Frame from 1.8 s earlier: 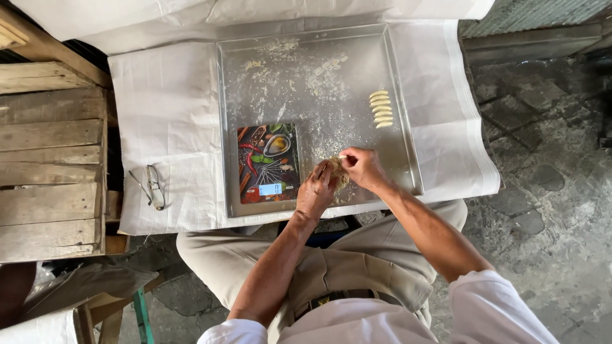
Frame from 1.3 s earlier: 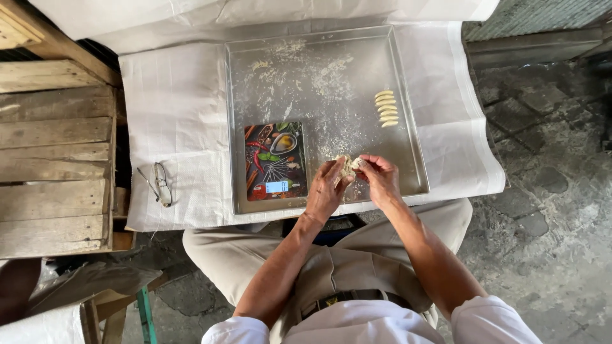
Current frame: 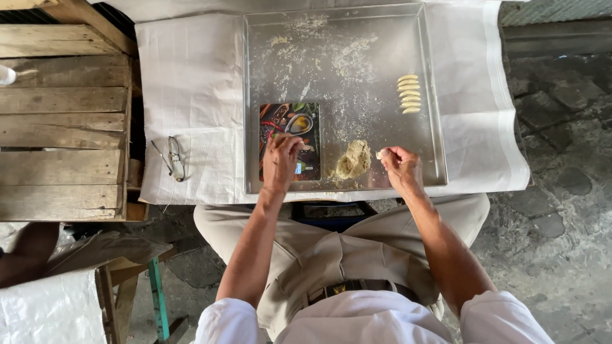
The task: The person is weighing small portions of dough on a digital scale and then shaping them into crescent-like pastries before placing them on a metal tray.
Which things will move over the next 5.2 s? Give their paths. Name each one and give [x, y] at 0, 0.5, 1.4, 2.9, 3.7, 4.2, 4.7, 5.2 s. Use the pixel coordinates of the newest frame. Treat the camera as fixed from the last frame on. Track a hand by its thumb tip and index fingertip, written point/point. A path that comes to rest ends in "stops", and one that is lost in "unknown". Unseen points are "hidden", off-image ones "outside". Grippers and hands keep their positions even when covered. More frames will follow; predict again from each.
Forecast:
left hand: [302, 141]/[301, 140] [290, 138]/[286, 134] [313, 210]/[327, 196] [297, 149]/[294, 140] [358, 181]/[362, 181] [284, 144]/[286, 138] [282, 141]/[281, 133] [296, 148]/[301, 133]
right hand: [385, 150]/[382, 153] [375, 166]/[372, 163] [386, 163]/[383, 157] [374, 174]/[373, 171] [367, 180]/[364, 175] [384, 163]/[381, 161] [393, 160]/[389, 155] [393, 159]/[389, 154]

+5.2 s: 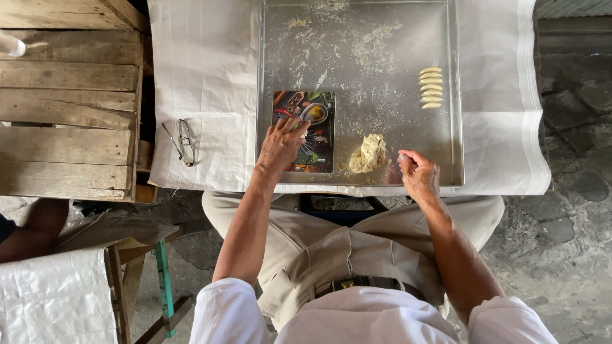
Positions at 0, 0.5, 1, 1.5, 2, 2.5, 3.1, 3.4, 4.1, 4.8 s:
small piece of dough: [303, 135] [332, 147] [369, 163] [367, 181] [365, 169] [358, 168] [372, 167] [373, 161] hidden hidden
left hand: [303, 139]/[310, 124] [307, 135]/[305, 129] [357, 172]/[371, 158] [361, 181]/[362, 173] [364, 180]/[365, 163] [359, 176]/[359, 186] [372, 171]/[370, 164] [372, 165]/[372, 161] [370, 165]/[372, 159] [362, 156]/[363, 159]
right hand: [403, 156]/[399, 151] [403, 157]/[398, 152] [366, 170]/[361, 165] [358, 192]/[355, 167] [370, 171]/[367, 166] [365, 173]/[356, 157] [378, 162]/[370, 167] [376, 157]/[372, 173] [367, 159]/[361, 155] [363, 152]/[357, 152]

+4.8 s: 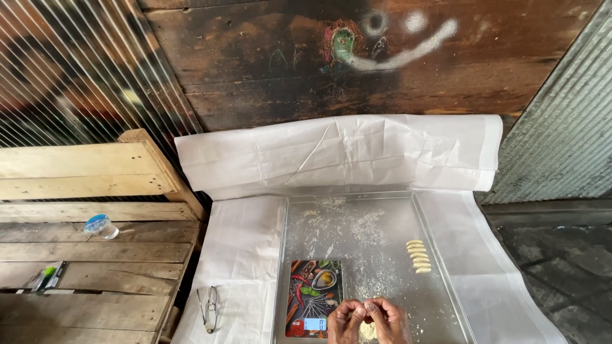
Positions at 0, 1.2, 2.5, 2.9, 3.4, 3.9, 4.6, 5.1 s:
right hand: [367, 306]/[363, 307] [369, 314]/[370, 318] [364, 306]/[362, 309] [372, 309]/[368, 309] [368, 314]/[368, 315] [378, 315]/[372, 310] [367, 312]/[363, 308] [369, 310]/[359, 310]

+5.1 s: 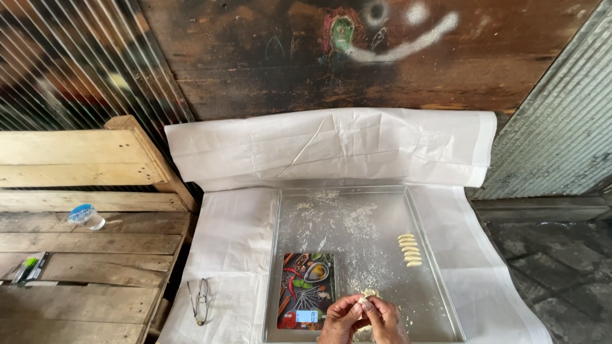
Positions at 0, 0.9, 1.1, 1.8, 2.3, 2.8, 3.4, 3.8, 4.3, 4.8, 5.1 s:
small piece of dough: [362, 301] [363, 303] [360, 303] [360, 305] [360, 301] [360, 298] [364, 302] [364, 295] [365, 298] [354, 263] [360, 259]
left hand: [361, 305]/[365, 297] [367, 310]/[359, 303] [362, 307]/[360, 306] [364, 309]/[364, 299] [357, 298]/[357, 299] [360, 301]/[363, 304] [368, 309]/[370, 295] [360, 299]/[364, 293] [368, 304]/[367, 285] [354, 264]/[353, 261] [361, 269]/[355, 252]
right hand: [363, 303]/[352, 303] [366, 304]/[360, 302] [364, 302]/[358, 302] [358, 304]/[359, 315] [360, 300]/[355, 292] [364, 298]/[365, 292] [367, 304]/[359, 310] [367, 297]/[359, 302] [369, 297]/[363, 299] [362, 262]/[355, 267] [363, 254]/[360, 257]

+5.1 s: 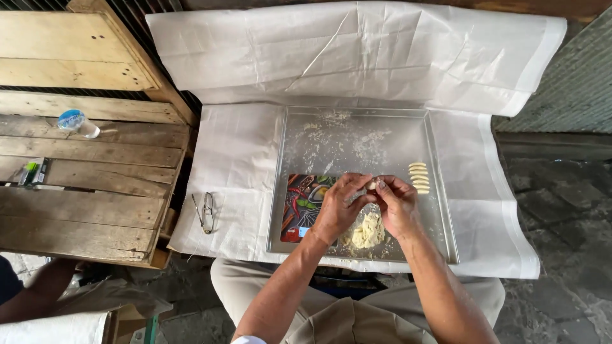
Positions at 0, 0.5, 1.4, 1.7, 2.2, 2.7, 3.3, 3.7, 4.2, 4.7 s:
small piece of dough: [374, 185] [371, 211] [366, 233] [361, 232] [359, 233] [362, 234] [364, 240] [364, 245] [369, 244] [359, 242]
left hand: [375, 196]/[371, 178] [370, 211]/[373, 215] [364, 230]/[368, 234] [360, 231]/[359, 218] [352, 229]/[358, 231] [356, 231]/[357, 219] [357, 241]/[367, 244] [361, 247]/[362, 242] [366, 252]/[367, 244] [354, 245]/[360, 241]
right hand: [378, 181]/[373, 184] [378, 211]/[372, 211] [367, 228]/[370, 233] [362, 240]/[359, 236] [355, 236]/[358, 232] [363, 238]/[358, 234] [367, 237]/[369, 221] [362, 251]/[360, 230] [371, 247]/[366, 241] [361, 248]/[358, 237]

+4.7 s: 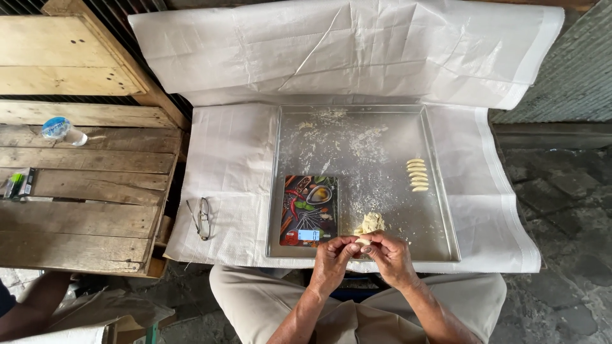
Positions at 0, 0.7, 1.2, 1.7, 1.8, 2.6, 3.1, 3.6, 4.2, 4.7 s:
small piece of dough: [362, 242] [371, 231] [386, 215] [382, 212] [377, 216] [367, 223] [373, 230] [378, 223] [378, 230] [371, 225]
left hand: [358, 246]/[363, 241] [368, 233]/[368, 226] [385, 221]/[388, 217] [380, 209]/[382, 215] [375, 212]/[376, 218] [371, 224]/[368, 219] [369, 218]/[367, 232] [372, 221]/[374, 222] [379, 227]/[382, 217] [373, 226]/[373, 222]
right hand: [365, 248]/[361, 236] [375, 237]/[371, 226] [389, 218]/[387, 213] [382, 215]/[382, 212] [380, 216]/[383, 210] [370, 223]/[373, 231] [368, 229]/[370, 225] [385, 221]/[372, 227] [375, 229]/[374, 223] [373, 227]/[376, 228]

